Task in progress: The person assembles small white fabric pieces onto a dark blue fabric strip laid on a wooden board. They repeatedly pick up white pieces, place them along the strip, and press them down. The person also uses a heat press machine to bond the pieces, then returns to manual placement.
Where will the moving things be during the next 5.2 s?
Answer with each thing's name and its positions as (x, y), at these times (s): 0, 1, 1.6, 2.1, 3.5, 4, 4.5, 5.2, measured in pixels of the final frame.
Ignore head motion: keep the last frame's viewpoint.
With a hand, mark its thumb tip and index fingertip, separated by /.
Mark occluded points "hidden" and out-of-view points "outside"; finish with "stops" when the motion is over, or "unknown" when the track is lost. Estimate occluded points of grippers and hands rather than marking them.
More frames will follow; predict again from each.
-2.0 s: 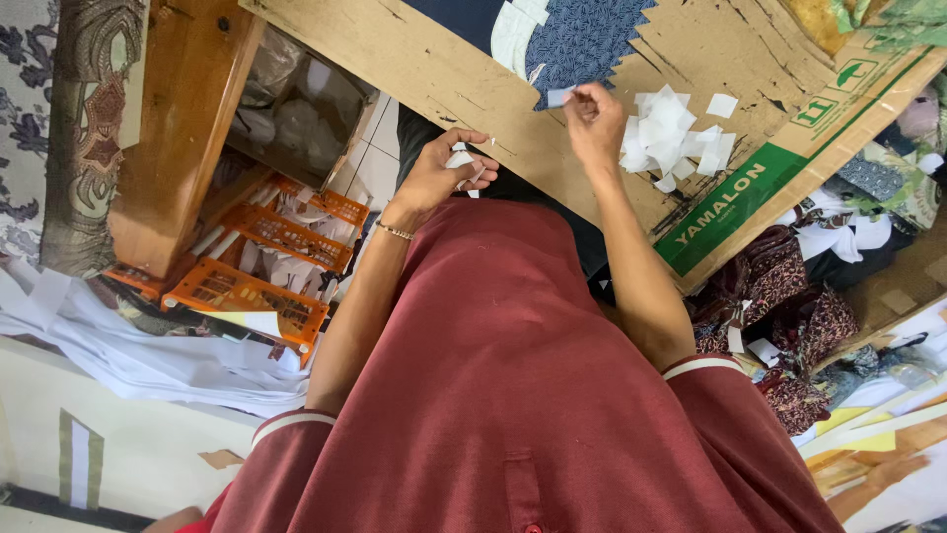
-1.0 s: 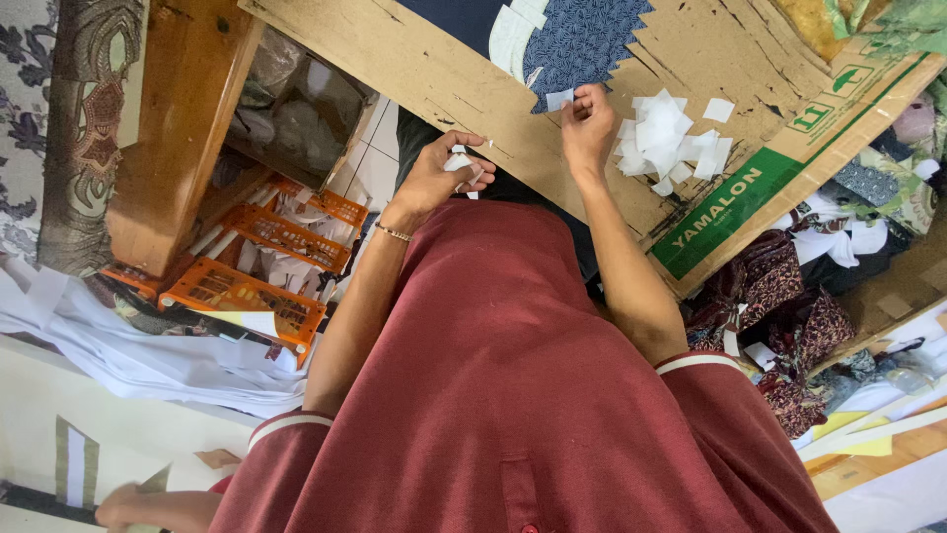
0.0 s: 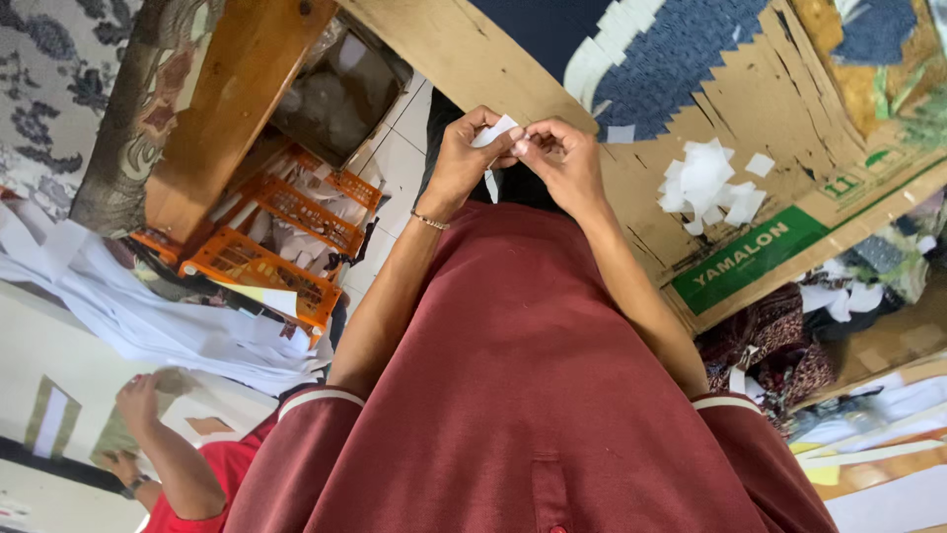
small white fabric square: (502, 127) outside outside outside outside stops
small stack of white fabric squares: (485, 139) hidden hidden hidden (581, 294) hidden hidden hidden
left hand: (515, 132)/(510, 133) outside outside outside (541, 312)/(657, 209) (565, 234)/(589, 211) (675, 214)/(700, 228) (689, 283)/(720, 302)
right hand: (518, 147)/(521, 138) outside outside outside (668, 207)/(675, 198) (664, 203)/(668, 191) (655, 293)/(663, 281) (653, 315)/(658, 305)

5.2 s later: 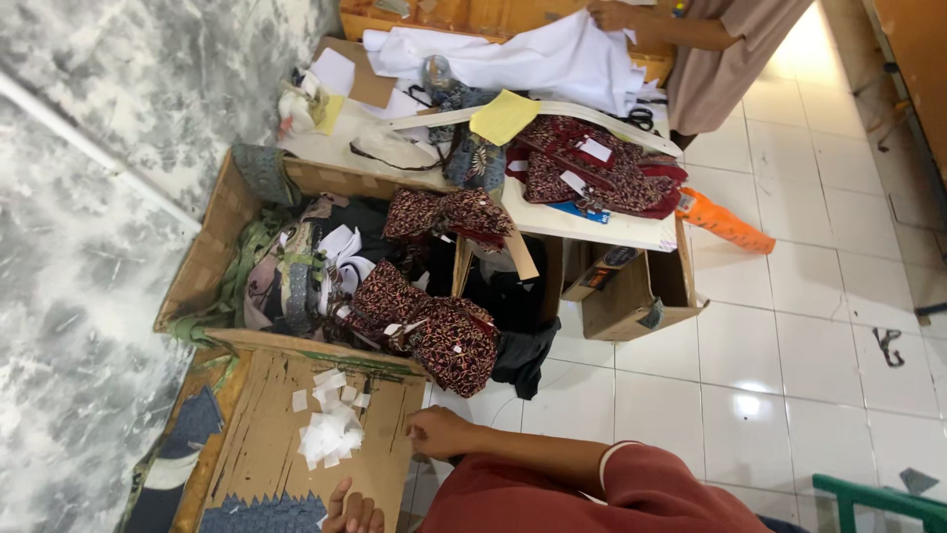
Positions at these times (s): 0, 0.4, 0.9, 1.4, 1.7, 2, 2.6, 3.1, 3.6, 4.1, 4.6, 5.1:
navy fabric strip with white band and patterned tip: hidden hidden outside outside outside outside outside outside outside outside (92, 509) outside
left hand: (342, 511)/(342, 473) outside/(296, 513) outside outside outside outside outside outside outside outside outside outside
right hand: (415, 443)/(410, 436) (377, 477)/(368, 469) (217, 526)/(206, 523) outside outside outside outside outside outside (102, 513)/outside (206, 375)/(197, 371) (361, 475)/(347, 455)

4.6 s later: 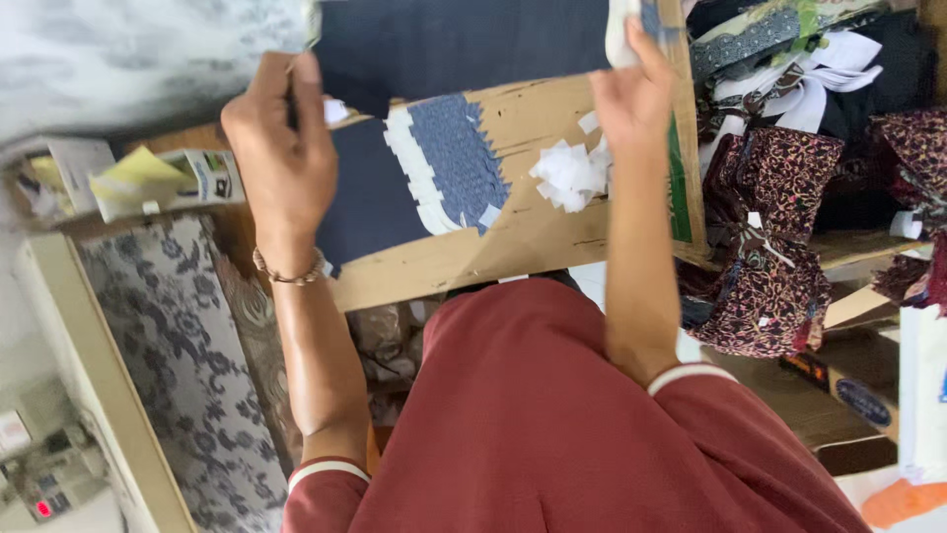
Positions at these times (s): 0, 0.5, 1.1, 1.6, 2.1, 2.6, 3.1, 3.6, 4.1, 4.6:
navy fabric strip with white band and patterned tip: (488, 41) (458, 266) (389, 247) (398, 240) (386, 237) (386, 238) (388, 238) (390, 238) (381, 242) (391, 239)
left hand: (302, 61)/(314, 89) (340, 292)/(341, 294) (285, 275)/(290, 280) (293, 267)/(299, 268) (297, 262)/(294, 271) (344, 277)/(312, 264) (330, 278)/(302, 274) (343, 276)/(310, 263) (311, 276)/(295, 270) (319, 271)/(303, 254)
right hand: (634, 36)/(630, 16) (550, 245)/(559, 217) (477, 225)/(477, 217) (491, 210)/(498, 199) (479, 210)/(486, 187) (430, 256)/(433, 224) (438, 260)/(440, 226) stops

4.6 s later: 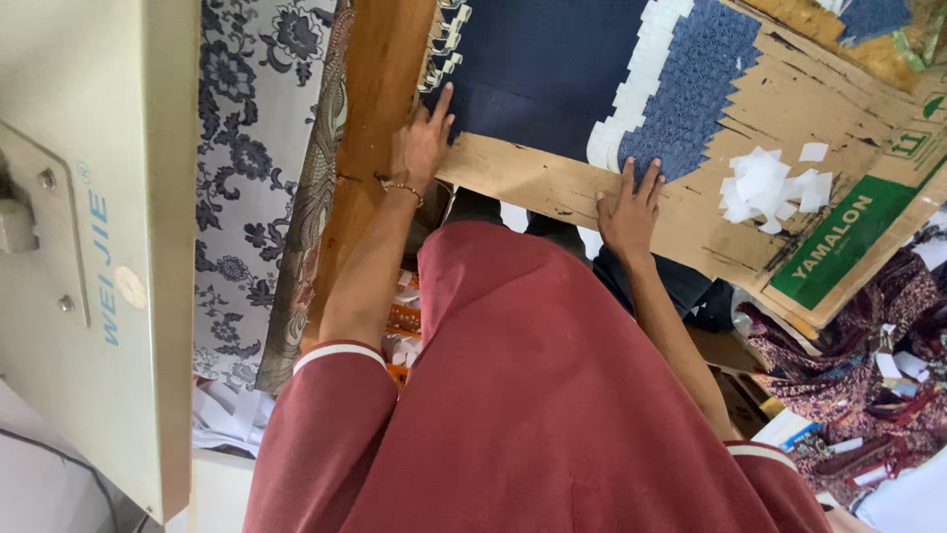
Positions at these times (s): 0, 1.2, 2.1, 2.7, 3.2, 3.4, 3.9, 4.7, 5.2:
left hand: (450, 115)/(444, 79) (452, 141)/(412, 80) (462, 160)/(415, 85) (503, 146)/(526, 136) (485, 161)/(496, 150) (461, 144)/(472, 143) (506, 149)/(506, 122) (506, 161)/(503, 121) (506, 164)/(503, 120)
right hand: (598, 196)/(630, 160) (603, 201)/(632, 162) (615, 197)/(639, 161) (577, 177)/(581, 156) (668, 175)/(679, 167) (684, 176)/(696, 164) (669, 157)/(676, 144) (670, 169)/(674, 156) (677, 156)/(681, 146)

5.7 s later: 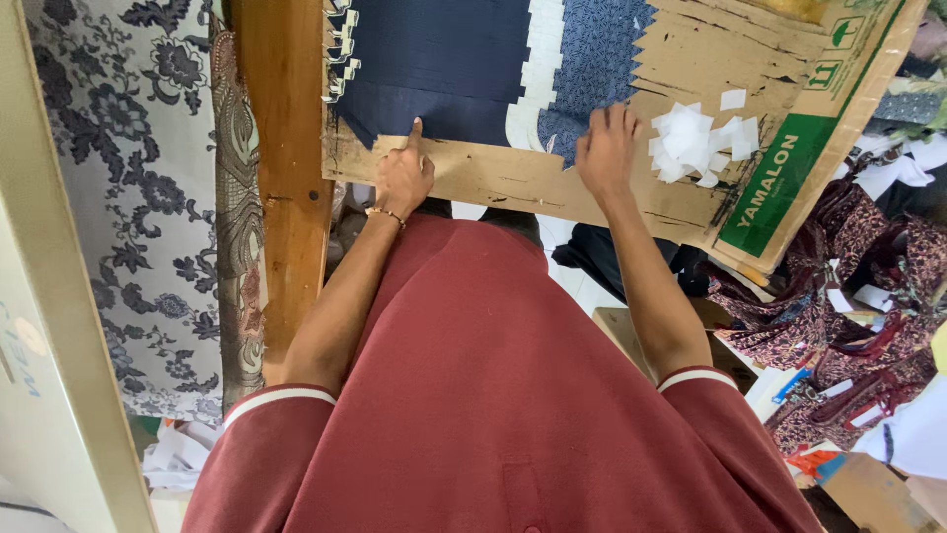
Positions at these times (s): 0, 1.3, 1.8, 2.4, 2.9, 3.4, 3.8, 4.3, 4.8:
navy fabric strip with white band and patterned tip: (473, 121) (277, 278) (446, 301) (292, 268) (259, 285) (271, 273) (273, 258) (261, 267) (241, 260)
left hand: (426, 160)/(410, 118) (201, 196)/(247, 168) (350, 255)/(363, 244) (189, 251)/(200, 238) (158, 276)/(158, 262) (166, 262)/(171, 249) (199, 260)/(216, 264) (301, 276)/(335, 265) (317, 274)/(328, 258)
right hand: (586, 136)/(591, 122) (361, 433)/(346, 430) (548, 384)/(540, 383) (395, 358)/(389, 354) (350, 366)/(343, 359) (356, 341)/(350, 335) (360, 317)/(355, 313) (355, 301)/(350, 297) outside

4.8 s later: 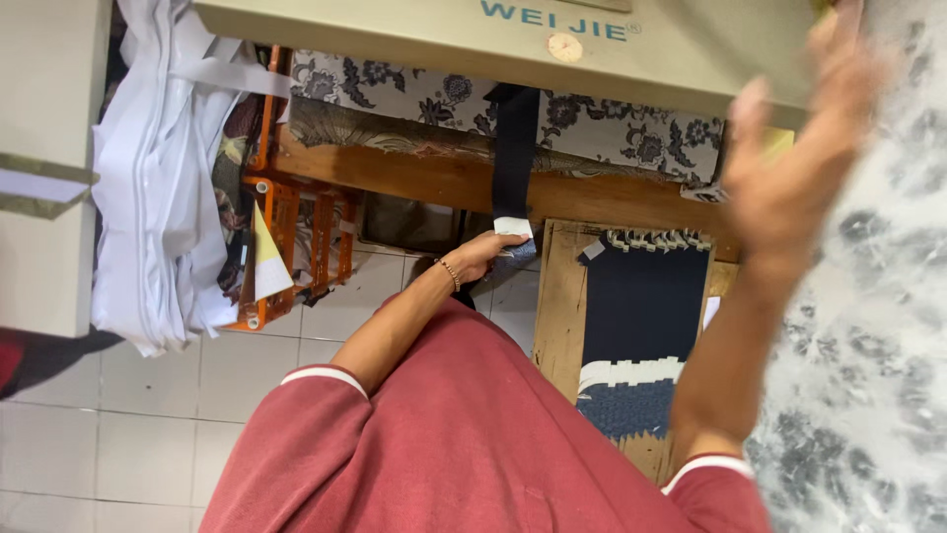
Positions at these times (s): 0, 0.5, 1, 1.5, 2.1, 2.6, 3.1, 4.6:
navy fabric strip with white band and patterned tip: (513, 166) (515, 166) (511, 190) (513, 210) (518, 202) (505, 200) (506, 208) (503, 210)
beige heat press lid with lever handle: (540, 41) (560, 15) (515, 51) (523, 64) (520, 47) (523, 65) (563, 87) (562, 63)
left hand: (526, 237)/(531, 243) (523, 247)/(528, 255) (515, 255)/(519, 254) (507, 260)/(504, 265) (522, 265)/(517, 261) (509, 268)/(506, 274) (501, 274)/(497, 278) (502, 279)/(498, 276)
right hand: (719, 112)/(750, 73) outside (548, 121)/(564, 103) (494, 158)/(499, 152) (508, 160)/(507, 143) (497, 158)/(504, 147) (490, 171)/(499, 164) (497, 178)/(500, 167)

